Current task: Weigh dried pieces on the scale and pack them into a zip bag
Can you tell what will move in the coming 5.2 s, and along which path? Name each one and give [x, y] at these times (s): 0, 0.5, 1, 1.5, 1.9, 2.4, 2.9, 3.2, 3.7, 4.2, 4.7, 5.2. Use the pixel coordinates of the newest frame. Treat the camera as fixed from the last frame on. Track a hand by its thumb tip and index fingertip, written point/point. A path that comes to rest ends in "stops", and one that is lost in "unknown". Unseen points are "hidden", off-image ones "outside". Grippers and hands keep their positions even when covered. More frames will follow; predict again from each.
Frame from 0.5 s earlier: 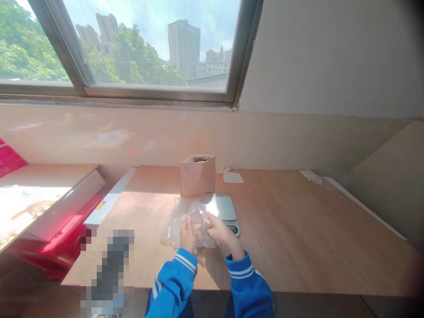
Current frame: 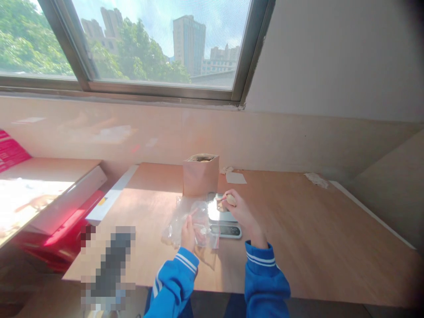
clear zip bag: [202, 230] [204, 229] [205, 228] [205, 228] [205, 229] [205, 230] [205, 230] [206, 230] [207, 235] [199, 230] [190, 225] [183, 222]
handful of dried slices: [227, 201] [203, 147] [205, 155] [205, 157] [205, 159] [199, 160] hidden hidden hidden hidden hidden hidden
left hand: [191, 215]/[197, 211] [193, 214]/[199, 214] [193, 214]/[200, 214] [193, 214]/[199, 215] [194, 214]/[200, 216] [194, 214]/[200, 218] [194, 215]/[200, 218] stops
right hand: [222, 200]/[224, 199] [203, 145]/[204, 145] [204, 153]/[207, 152] [202, 155]/[205, 153] [204, 159]/[204, 161] [200, 158]/[198, 159] [206, 160]/[199, 159] [218, 176]/[211, 175] [212, 207]/[213, 204] [254, 210]/[251, 208] [233, 223]/[237, 220] [231, 227]/[237, 216]

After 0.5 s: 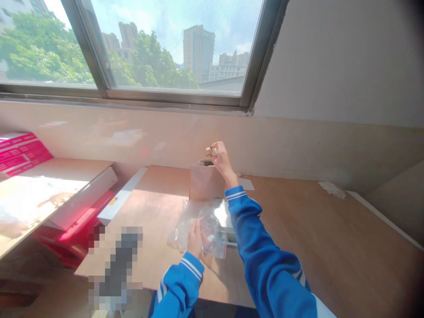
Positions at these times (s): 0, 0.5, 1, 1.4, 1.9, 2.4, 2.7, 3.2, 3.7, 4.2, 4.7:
clear zip bag: [210, 235] [210, 234] [211, 234] [211, 234] [211, 236] [211, 236] [212, 235] [213, 241] [205, 235] [196, 229] [189, 226]
handful of dried slices: [211, 152] [212, 160] [212, 161] [212, 164] [206, 165] hidden hidden hidden hidden hidden hidden
right hand: [211, 150]/[212, 150] [212, 157]/[214, 156] [210, 159]/[212, 158] [212, 164]/[211, 166] [207, 163]/[206, 164] [213, 165]/[206, 164] [225, 182]/[218, 180] [219, 213]/[219, 210] [262, 218]/[259, 215] [240, 231]/[244, 227] [237, 234]/[244, 223]

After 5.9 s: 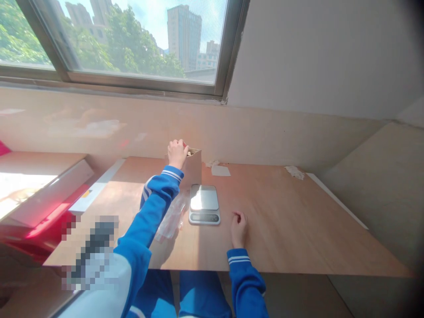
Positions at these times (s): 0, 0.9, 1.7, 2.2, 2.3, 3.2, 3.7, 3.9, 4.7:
dark-edged dried slice: hidden hidden hidden [201, 160] [208, 174] [208, 192] [211, 197] stops
left hand: [187, 148]/[185, 149] [190, 164]/[190, 162] [187, 154]/[189, 154] [204, 162]/[204, 164] [209, 174]/[209, 176] [210, 190]/[213, 190] [193, 174]/[200, 171] [182, 157]/[185, 154] [190, 172]/[188, 171]
right hand: [237, 217]/[232, 214] [237, 218]/[232, 215] [236, 217]/[232, 216] [236, 217]/[231, 215] [235, 215]/[230, 213] [226, 206]/[227, 202] [215, 195]/[218, 191] [228, 209]/[228, 204] [233, 216]/[231, 212]

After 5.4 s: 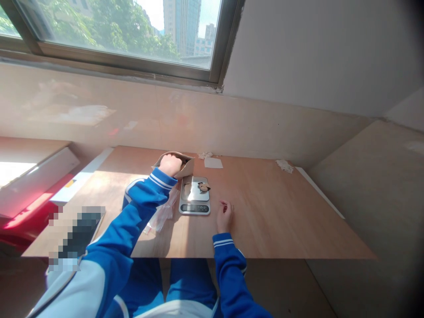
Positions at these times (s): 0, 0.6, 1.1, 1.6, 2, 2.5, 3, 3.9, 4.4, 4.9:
brown paper bag: [179, 167] [179, 165] [175, 155] [175, 155] [175, 155] [175, 155] [175, 155] [180, 163] stops
pale dried slice: hidden hidden [196, 174] [196, 185] [196, 194] [196, 194] [196, 194] [199, 198] [236, 203] [237, 204]
left hand: [181, 166]/[178, 169] [178, 158]/[178, 161] [194, 175]/[195, 176] unknown
right hand: [223, 206]/[220, 203] [223, 206]/[219, 203] [223, 206]/[219, 203] [223, 205]/[219, 204] [222, 206]/[218, 204] [207, 205]/[205, 195] [199, 207]/[197, 198] [199, 201]/[199, 198] [235, 205]/[237, 206] [236, 206]/[238, 207]

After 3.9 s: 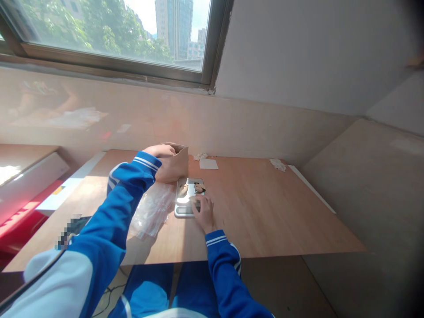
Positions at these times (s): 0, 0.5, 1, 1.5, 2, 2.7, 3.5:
pale dried slice: [195, 200] [232, 204] [233, 204] [231, 203] [231, 203] [230, 204] [220, 203]
black dried strip: hidden hidden hidden [192, 160] [206, 203] [193, 194] [193, 194]
right hand: [195, 203]/[195, 200] [231, 205]/[233, 206] stops

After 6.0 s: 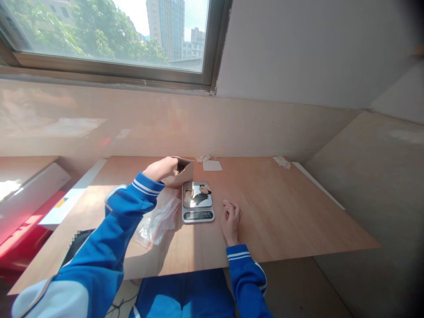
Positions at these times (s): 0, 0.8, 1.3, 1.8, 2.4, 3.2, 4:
black dried strip: [199, 199] [213, 205] [228, 205] [226, 207] [225, 212] stops
round tan dried slice: hidden [185, 159] [201, 195] stops
right hand: [226, 209]/[222, 204] [215, 209]/[212, 204] [229, 211]/[227, 204] [230, 212]/[226, 208] [230, 213]/[225, 214] stops

